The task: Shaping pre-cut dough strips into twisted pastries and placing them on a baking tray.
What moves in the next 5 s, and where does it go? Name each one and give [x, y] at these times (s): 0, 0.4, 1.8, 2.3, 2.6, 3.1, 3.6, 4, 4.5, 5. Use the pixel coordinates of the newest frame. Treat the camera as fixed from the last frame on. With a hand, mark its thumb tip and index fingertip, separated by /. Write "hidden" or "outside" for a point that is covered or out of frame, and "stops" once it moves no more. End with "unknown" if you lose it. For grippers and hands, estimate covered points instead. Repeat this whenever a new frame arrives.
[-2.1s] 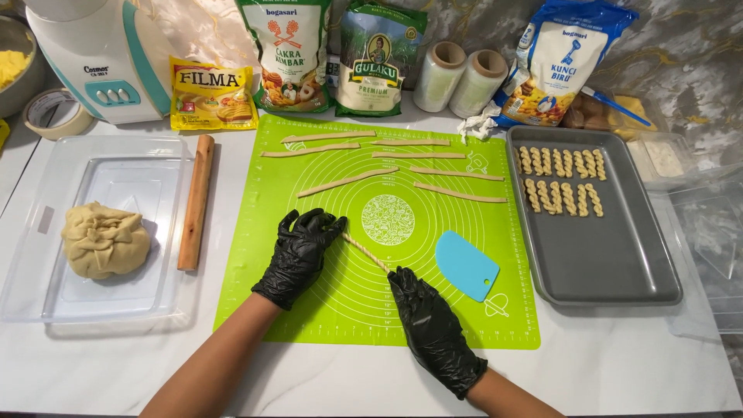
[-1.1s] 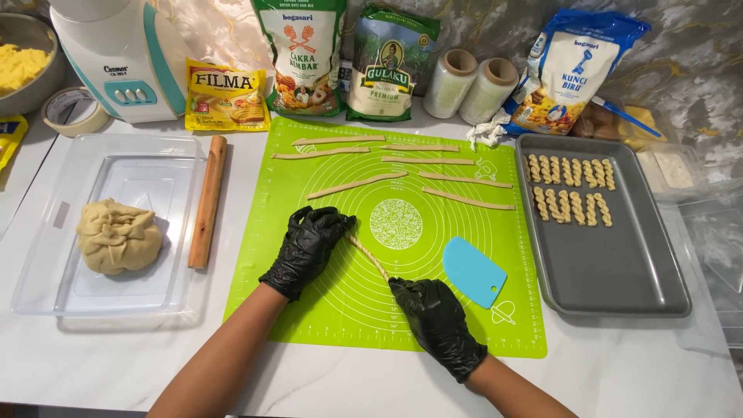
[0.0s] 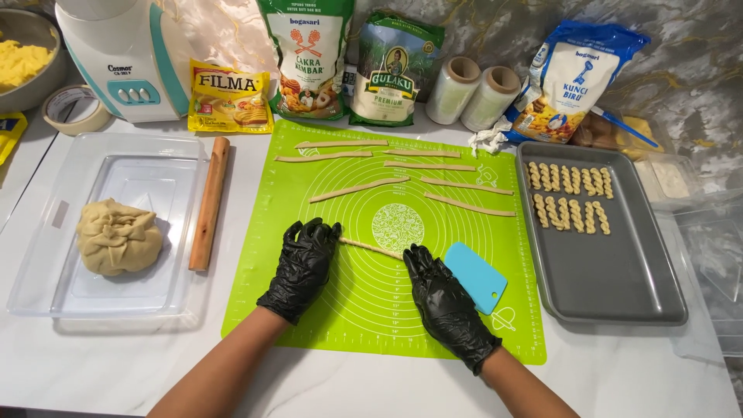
dough strip: [371, 247] [375, 250] [372, 241] [376, 243] [376, 249] [383, 250] [384, 250] [399, 235] [402, 237] [401, 248]
left hand: [324, 245]/[338, 225] [327, 273]/[334, 234] [345, 254]/[341, 219] [330, 254]/[341, 224] [329, 255]/[342, 220] [329, 241]/[344, 223] [338, 230]/[339, 226] [372, 218]/[374, 210] [388, 216]/[387, 210] [396, 233]/[398, 230]
right hand: [421, 286]/[407, 254] [433, 273]/[415, 249] [412, 271]/[408, 247] [435, 275]/[412, 245] [433, 289]/[414, 268] [429, 277]/[423, 255] [426, 277]/[424, 260] [435, 239]/[434, 234] [435, 230]/[429, 209] [416, 253]/[415, 240]

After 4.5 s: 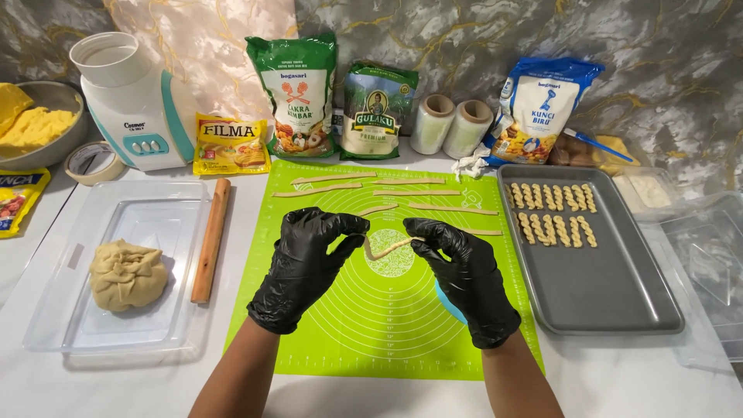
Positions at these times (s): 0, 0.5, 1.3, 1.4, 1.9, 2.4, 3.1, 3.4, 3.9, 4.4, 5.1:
dough strip: [381, 253] [382, 264] [385, 277] [385, 279] [401, 262] [400, 263] [396, 252] [389, 262] [376, 286] stops
left hand: [366, 234]/[365, 229] [376, 250]/[378, 248] [395, 262]/[390, 244] [398, 264]/[390, 240] [389, 245]/[394, 253] [396, 259]/[404, 259] [387, 247]/[390, 240] [377, 267]/[382, 251] [362, 289]/[364, 276] [366, 288]/[371, 279] [367, 289]/[371, 281]
right hand: [412, 245]/[405, 226] [397, 268]/[395, 256] [391, 277]/[393, 264] [393, 278]/[398, 269] [403, 256]/[406, 251] [404, 260]/[405, 255] [422, 252]/[410, 252] [394, 255]/[393, 243] [391, 281]/[385, 273] [389, 290]/[397, 281] [390, 291]/[392, 269]

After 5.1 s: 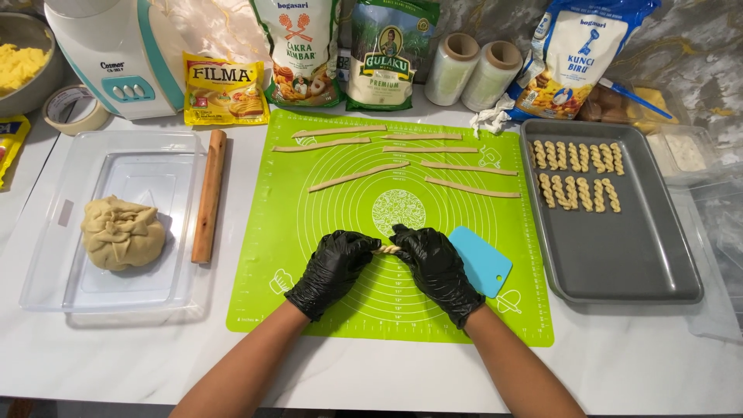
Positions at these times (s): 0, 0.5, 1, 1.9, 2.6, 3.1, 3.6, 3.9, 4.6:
dough strip: [389, 248] [388, 248] [388, 248] [396, 246] [399, 248] [399, 246] [409, 245] [405, 246] [403, 249]
blue plastic dough scraper: [482, 260] [482, 260] [482, 260] [482, 260] [482, 260] [482, 260] [482, 260] [467, 249] [450, 267]
left hand: [375, 254]/[379, 246] [376, 253]/[379, 245] [374, 253]/[378, 244] [398, 248]/[398, 242] [396, 250]/[396, 245] [394, 251]/[396, 242] stops
right hand: [399, 254]/[400, 233] [392, 251]/[394, 241] [406, 248]/[418, 221] [404, 247]/[399, 241] [400, 246]/[402, 242] [403, 247]/[411, 237] [406, 255]/[411, 227] [443, 279]/[481, 231] [451, 275]/[461, 224]

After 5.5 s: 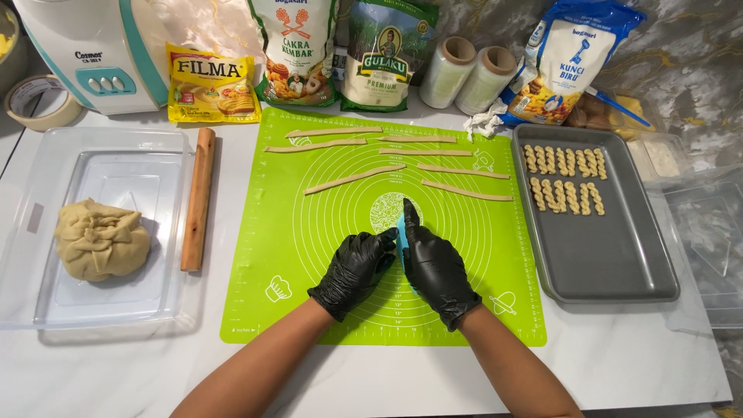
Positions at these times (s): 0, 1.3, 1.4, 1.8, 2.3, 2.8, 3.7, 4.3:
dough strip: hidden [384, 257] [384, 257] [392, 257] [377, 255] [386, 254] [580, 225] [606, 199]
blue plastic dough scraper: [403, 238] [451, 250] [479, 243] [477, 255] stops
left hand: [394, 253]/[387, 240] [363, 265]/[361, 236] [357, 259]/[356, 240] [374, 262]/[371, 249] [377, 261]/[370, 250] [383, 257]/[383, 243] [579, 213]/[579, 206] [606, 186]/[602, 182]
right hand: [396, 247]/[401, 224] [444, 250]/[467, 211] [474, 245]/[499, 200] [419, 267]/[411, 239] [386, 254]/[385, 242] [395, 260]/[390, 249] [587, 237]/[594, 227] [617, 206]/[615, 202]

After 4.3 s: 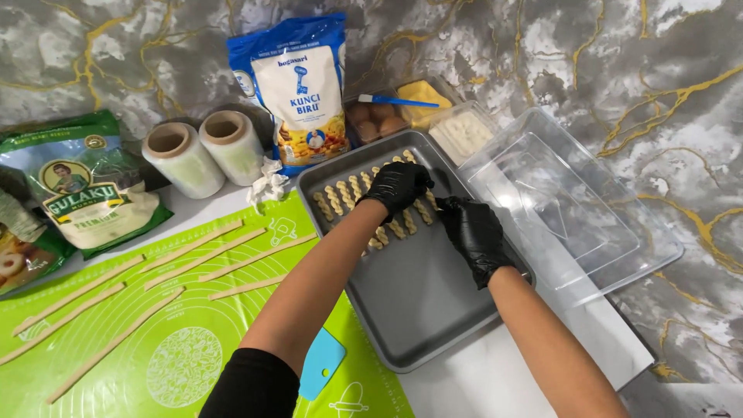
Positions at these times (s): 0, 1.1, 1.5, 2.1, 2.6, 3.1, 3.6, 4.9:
dough strip: [117, 341] [117, 341] [117, 341] [117, 341] [117, 341] [132, 336] [123, 341] outside
left hand: [426, 187]/[424, 182] [275, 306]/[282, 286] outside/[155, 408] outside outside [85, 381]/[76, 378] [77, 401]/[63, 384] outside
right hand: [438, 209]/[438, 203] [430, 222]/[439, 206] [319, 301]/[316, 272] [256, 352]/[242, 338] [257, 357]/[244, 338] [250, 369]/[234, 356] [236, 385]/[222, 372] [239, 384]/[229, 364]

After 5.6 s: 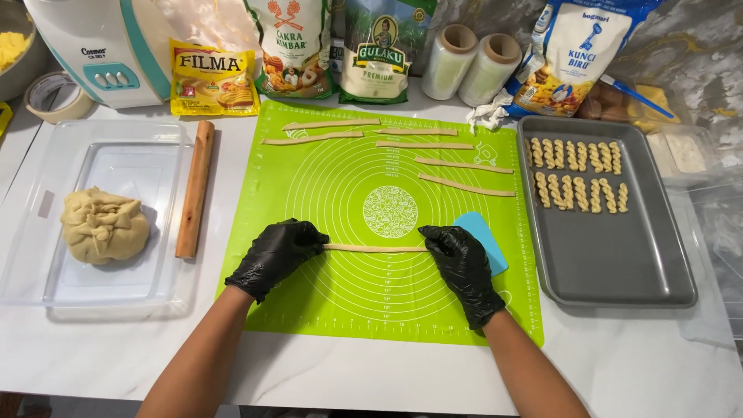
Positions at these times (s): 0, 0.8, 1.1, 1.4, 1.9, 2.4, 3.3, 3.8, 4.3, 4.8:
dough strip: [374, 248] [378, 248] [378, 250] [376, 249] [385, 254] [381, 246] [386, 243] [387, 232] stops
left hand: [325, 250]/[324, 242] [346, 290]/[336, 249] [344, 274]/[344, 234] [348, 253]/[356, 215] [370, 227]/[378, 194] [353, 202]/[358, 165] [347, 214]/[378, 192] [357, 204]/[367, 197] [372, 197]/[379, 192] [376, 195]/[386, 193]
right hand: [424, 239]/[423, 229] [408, 258]/[414, 217] [401, 276]/[412, 229] [391, 308]/[402, 252] [376, 338]/[384, 282] [387, 321]/[396, 278] [389, 315]/[392, 284] [404, 286]/[412, 255] [416, 291]/[395, 269] [405, 286]/[411, 265]

